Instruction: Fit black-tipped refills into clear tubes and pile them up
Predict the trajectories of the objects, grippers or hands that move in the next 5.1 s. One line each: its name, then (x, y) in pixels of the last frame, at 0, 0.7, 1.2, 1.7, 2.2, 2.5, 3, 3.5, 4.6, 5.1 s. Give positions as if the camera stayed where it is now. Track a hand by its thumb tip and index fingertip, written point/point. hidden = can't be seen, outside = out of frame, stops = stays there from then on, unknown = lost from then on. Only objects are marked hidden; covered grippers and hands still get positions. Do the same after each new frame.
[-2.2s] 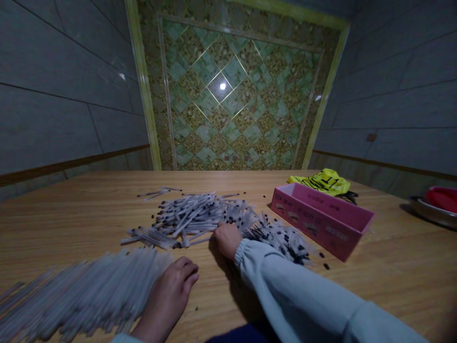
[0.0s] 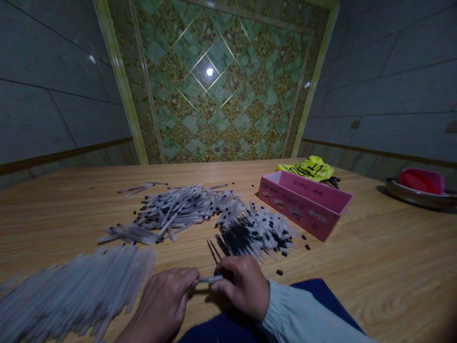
clear pen tube: (202, 280) (189, 280) (178, 263) (186, 264) (187, 265) (188, 266) (187, 266) (188, 266) (187, 267) hidden
black-tipped refill: hidden hidden hidden hidden hidden hidden hidden hidden (214, 282) (231, 264)
left hand: (193, 283)/(193, 294) (189, 280)/(187, 295) (178, 255)/(181, 251) (187, 260)/(182, 253) (189, 261)/(182, 257) (191, 261)/(183, 257) (189, 259)/(183, 257) stops
right hand: (213, 283)/(216, 280) (230, 268)/(228, 261) (256, 224)/(256, 219) (210, 274)/(205, 301) (207, 280)/(212, 289) (207, 285)/(212, 281) (213, 275)/(215, 291) (211, 287)/(214, 283) (211, 283)/(214, 286) (238, 266)/(237, 273)

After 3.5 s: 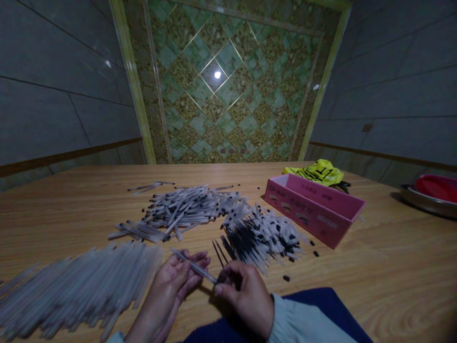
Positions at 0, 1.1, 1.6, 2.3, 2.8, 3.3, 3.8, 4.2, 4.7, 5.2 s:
clear pen tube: hidden hidden hidden (177, 233) (177, 233) (177, 233) (177, 233) (177, 233) (188, 236) (208, 258)
black-tipped refill: hidden (220, 284) (236, 266) hidden hidden hidden hidden hidden hidden hidden
few loose black refills: (219, 253) (219, 253) (219, 253) (219, 253) (219, 253) (226, 246) (230, 243) hidden hidden hidden
right hand: (215, 289)/(218, 285) (216, 284)/(219, 288) (243, 269)/(242, 276) (255, 239)/(258, 244) (256, 234)/(253, 228) (224, 292)/(215, 255) (223, 296)/(223, 249) (197, 250)/(194, 247) (191, 251)/(194, 250) (222, 275)/(226, 270)

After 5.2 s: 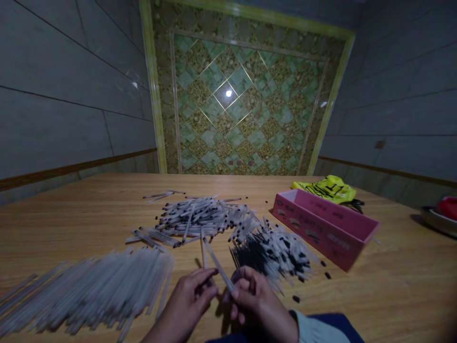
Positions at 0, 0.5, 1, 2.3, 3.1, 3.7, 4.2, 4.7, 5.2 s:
clear pen tube: (220, 268) (209, 279) (208, 278) (208, 281) (185, 263) (210, 296) (208, 276) (207, 273) (209, 277)
left hand: (217, 285)/(221, 277) (214, 283)/(214, 279) (214, 281)/(210, 281) (215, 281)/(211, 278) (199, 265)/(197, 268) (216, 284)/(219, 273) (206, 284)/(212, 274) (210, 272)/(211, 271) (211, 275)/(212, 275)
right hand: (232, 287)/(235, 283) (230, 301)/(225, 328) (224, 304)/(227, 329) (226, 319)/(233, 326) (243, 289)/(249, 301) (269, 248)/(267, 240) (230, 295)/(233, 294) (233, 285)/(231, 299) (228, 296)/(235, 299)

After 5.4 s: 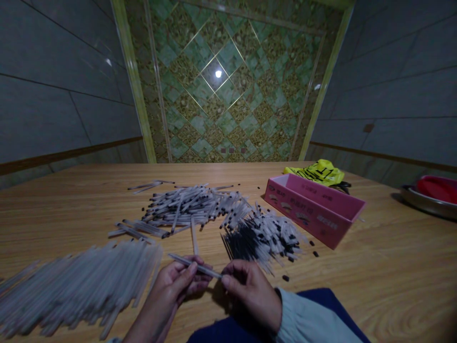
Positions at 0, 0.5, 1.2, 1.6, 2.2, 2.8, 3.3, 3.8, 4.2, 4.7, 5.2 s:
clear pen tube: (193, 236) (193, 236) (193, 236) (193, 236) (193, 236) (193, 236) (193, 236) (193, 236) (193, 236) (192, 236) (206, 269)
black-tipped refill: hidden hidden hidden (225, 277) (228, 272) (223, 284) (239, 268) hidden hidden hidden hidden
right hand: (221, 277)/(224, 286) (219, 281)/(223, 285) (221, 282)/(224, 280) (221, 288)/(223, 276) (234, 275)/(233, 279) (222, 287)/(226, 291) (246, 272)/(247, 280) (252, 251)/(257, 257) (261, 213)/(260, 212) (193, 255)/(193, 254) (217, 289)/(217, 281)

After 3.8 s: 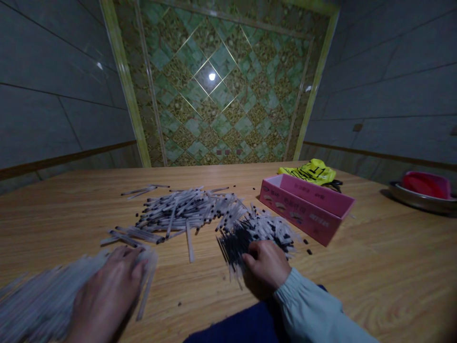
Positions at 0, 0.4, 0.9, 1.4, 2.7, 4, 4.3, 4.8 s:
clear pen tube: (189, 242) (189, 242) (187, 240) (201, 273) (186, 271) (187, 274) stops
right hand: (247, 253)/(253, 258) (256, 214)/(254, 213) (189, 259)/(188, 259) (212, 292)/(212, 284) (209, 295)/(214, 302) (211, 285)/(208, 311) (207, 298)/(209, 322) (244, 239)/(246, 241)

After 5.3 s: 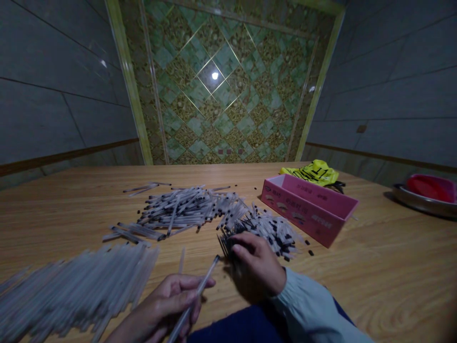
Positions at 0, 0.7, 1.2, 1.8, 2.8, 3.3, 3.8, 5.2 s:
clear pen tube: (193, 300) (192, 297) (193, 266) (191, 267) (189, 267) (190, 268) (189, 267) (197, 274)
black-tipped refill: hidden hidden hidden hidden hidden hidden (221, 276) (213, 298)
left hand: (201, 288)/(212, 283) (197, 281)/(205, 278) (198, 265)/(198, 262) (197, 265)/(199, 264) (196, 266)/(197, 263) (197, 267)/(197, 264) (196, 265)/(196, 264) (205, 275)/(203, 273)
right hand: (236, 245)/(230, 240) (224, 263)/(224, 268) (222, 266)/(223, 282) (218, 270)/(221, 284) (218, 275)/(219, 284) (215, 280)/(220, 283) (215, 284)/(223, 276) (212, 296)/(207, 296)

